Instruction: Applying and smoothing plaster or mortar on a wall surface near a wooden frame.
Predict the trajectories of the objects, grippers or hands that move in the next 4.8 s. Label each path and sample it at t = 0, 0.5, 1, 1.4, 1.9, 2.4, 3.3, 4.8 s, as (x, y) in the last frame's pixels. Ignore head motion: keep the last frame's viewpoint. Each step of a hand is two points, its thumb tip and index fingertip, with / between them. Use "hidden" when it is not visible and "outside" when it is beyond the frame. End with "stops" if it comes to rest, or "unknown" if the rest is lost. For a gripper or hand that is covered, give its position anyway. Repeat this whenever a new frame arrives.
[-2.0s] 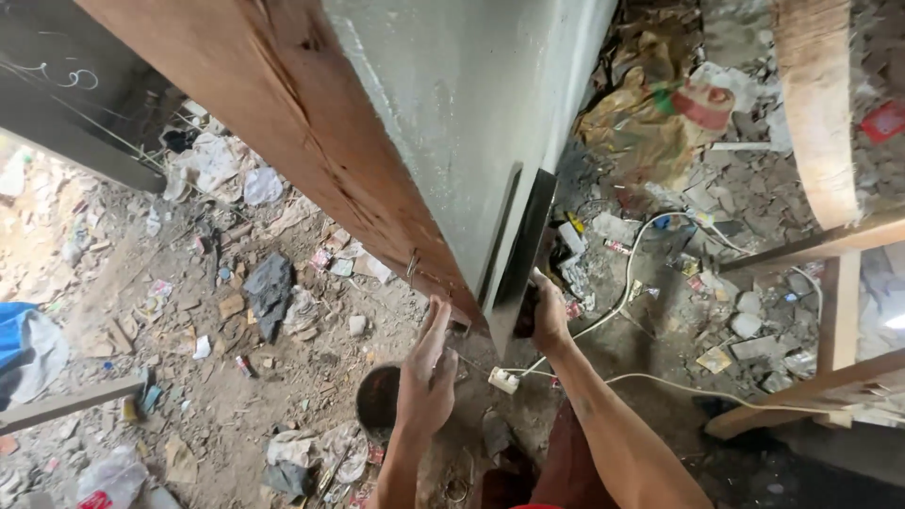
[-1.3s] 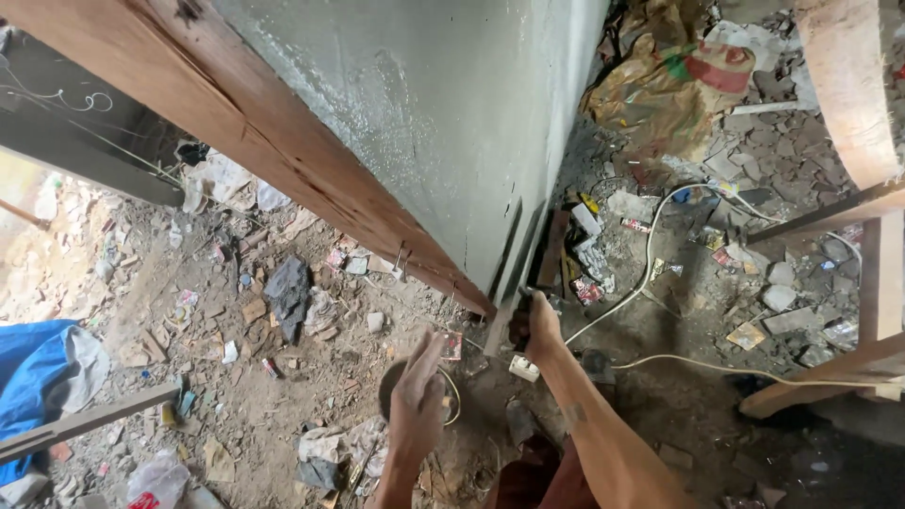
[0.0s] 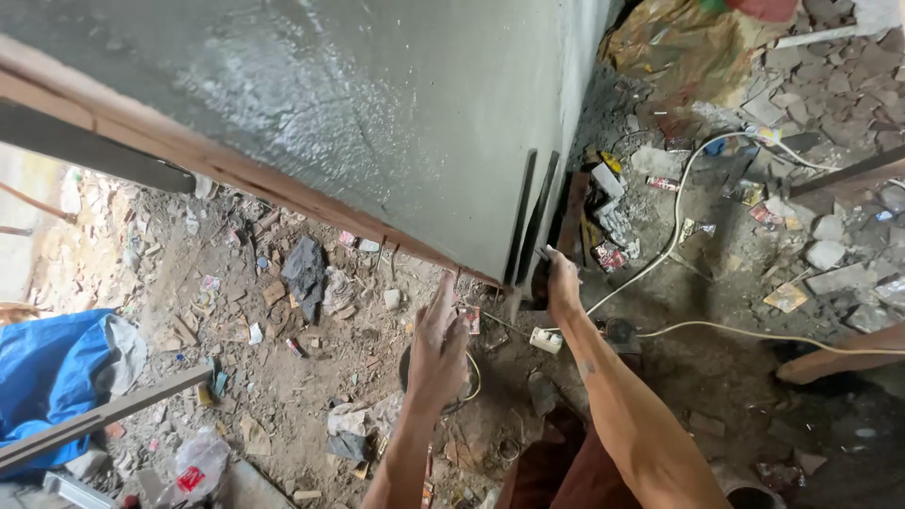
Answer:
rectangular metal plastering trowel: (534, 238) (574, 259) (547, 214) (608, 223) (544, 265) (496, 221) (485, 243) (512, 255)
left hand: (458, 314)/(445, 270) (461, 289)/(448, 278) (471, 287)/(462, 294) (451, 283)/(454, 286) (419, 291)/(432, 266) (458, 283)/(441, 275) (461, 299)/(449, 289) (469, 304)/(458, 299)
right hand: (549, 245)/(550, 271) (597, 273)/(565, 278) (568, 221)/(540, 255) (612, 259)/(572, 260) (560, 272)/(539, 279) (513, 238)/(505, 247) (503, 245)/(504, 266) (519, 254)/(519, 274)

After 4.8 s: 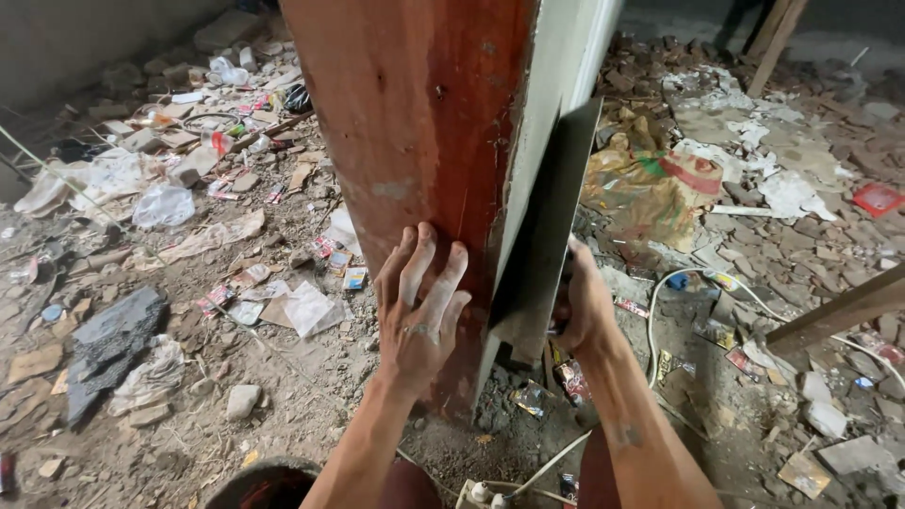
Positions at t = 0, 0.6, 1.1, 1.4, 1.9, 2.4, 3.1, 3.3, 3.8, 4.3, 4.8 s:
rectangular metal plastering trowel: (554, 233) (564, 297) (495, 335) (529, 345) (545, 248) (549, 362) (517, 317) (545, 303) (515, 366) (550, 263) (523, 377)
left hand: (466, 292)/(462, 251) (471, 303)/(463, 245) (465, 306)/(462, 259) (478, 311)/(463, 255) (478, 356)/(445, 305) (482, 334)/(428, 301) (481, 333)/(426, 302) (483, 332)/(428, 300) (481, 332)/(425, 310) stops
right hand: (565, 237)/(559, 270) (574, 313)/(554, 314) (526, 364)/(509, 368) (543, 366)/(532, 381) (566, 261)/(549, 287) (565, 361)/(542, 368) (539, 325)/(532, 357) (570, 310)/(543, 338) (531, 371)/(520, 387) (563, 267)/(541, 290) (535, 375)/(519, 395)

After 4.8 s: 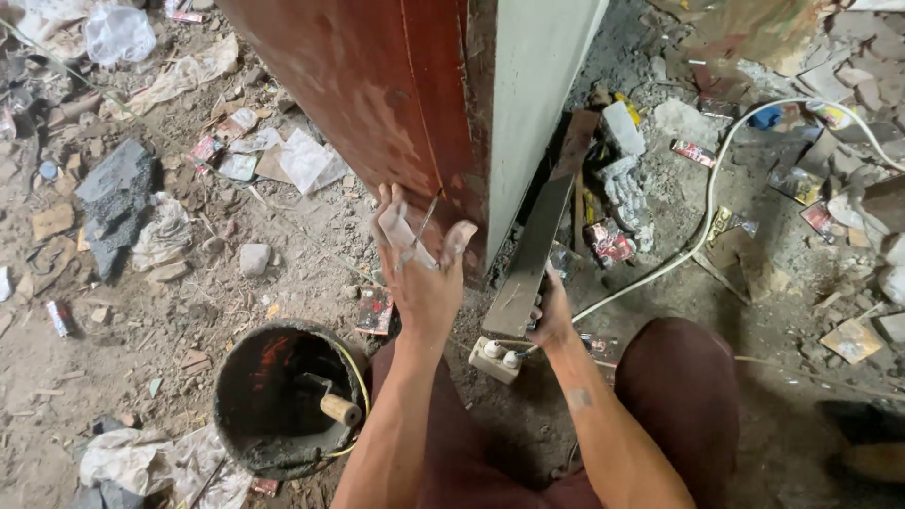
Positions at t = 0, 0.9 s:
rectangular metal plastering trowel: (530, 257) (576, 168)
right hand: (545, 254)/(525, 277) (621, 195)/(578, 222)

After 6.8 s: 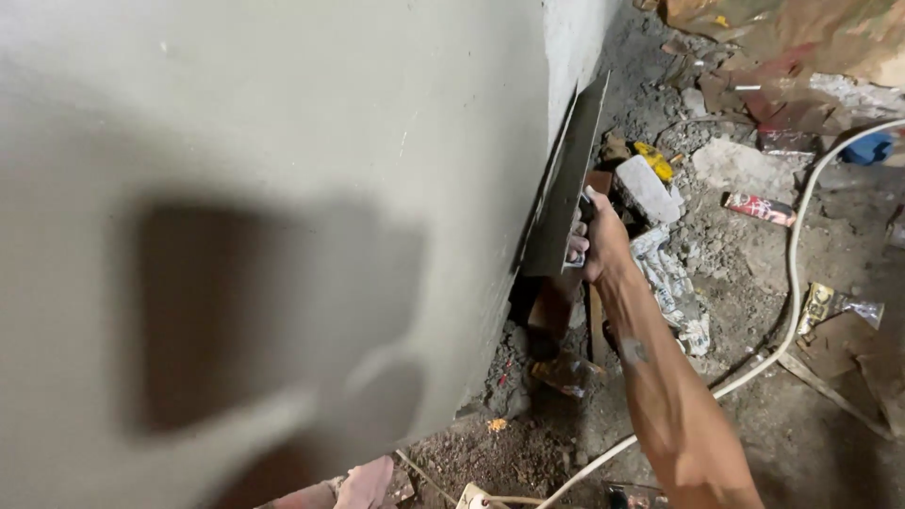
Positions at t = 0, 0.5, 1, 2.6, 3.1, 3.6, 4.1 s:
rectangular metal plastering trowel: (568, 181) (522, 166) (559, 174) (616, 35) outside (610, 15) (500, 164)
right hand: (584, 193)/(583, 218) (567, 148)/(560, 202) (571, 181)/(571, 209) (648, 107)/(600, 147) outside/(586, 8) (632, 48)/(574, 78) (549, 161)/(530, 190)

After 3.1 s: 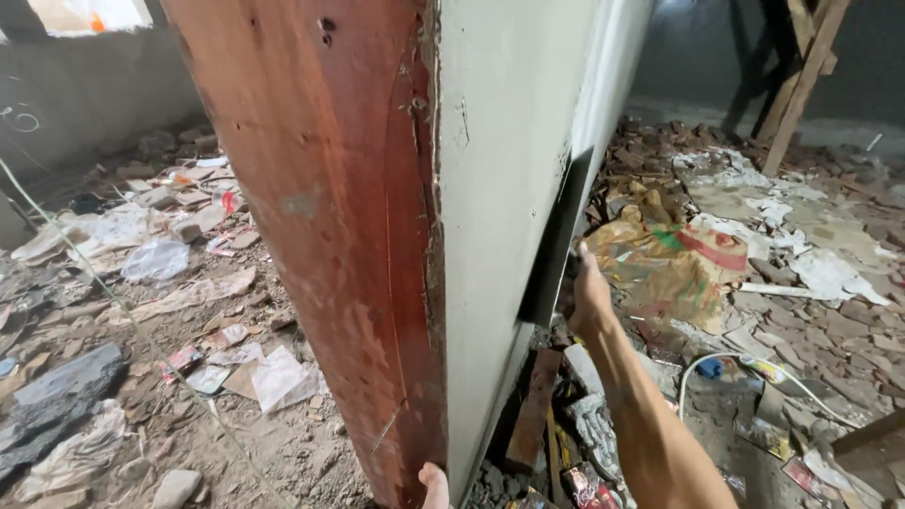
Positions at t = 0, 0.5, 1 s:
rectangular metal plastering trowel: (563, 238) (590, 267) (518, 323)
right hand: (583, 241)/(564, 262) (600, 281)/(571, 287) (548, 326)/(532, 342)

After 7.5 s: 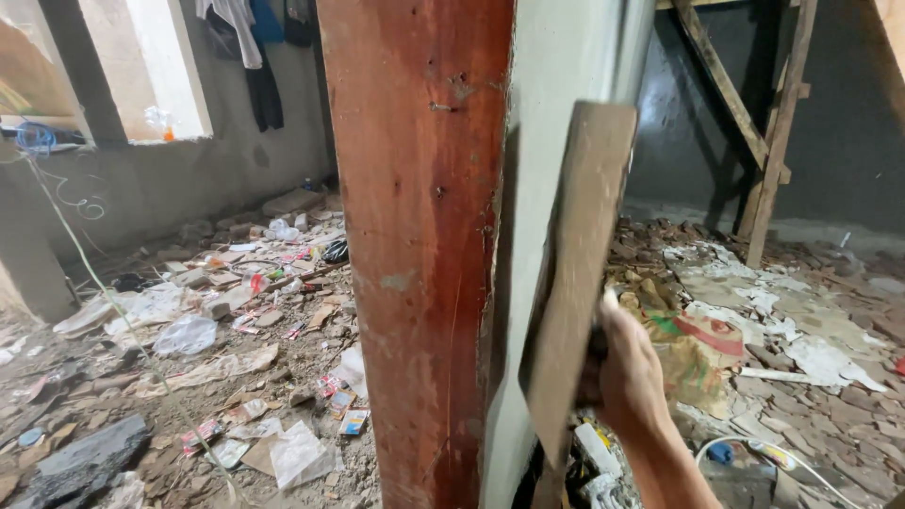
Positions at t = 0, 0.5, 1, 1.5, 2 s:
rectangular metal plastering trowel: (580, 276) (462, 356) (508, 324) (550, 20) (520, 244)
right hand: (605, 297)/(574, 331) (544, 371)/(536, 392) (538, 354)/(548, 336) (581, 92)/(602, 108) (545, 289)/(534, 309)

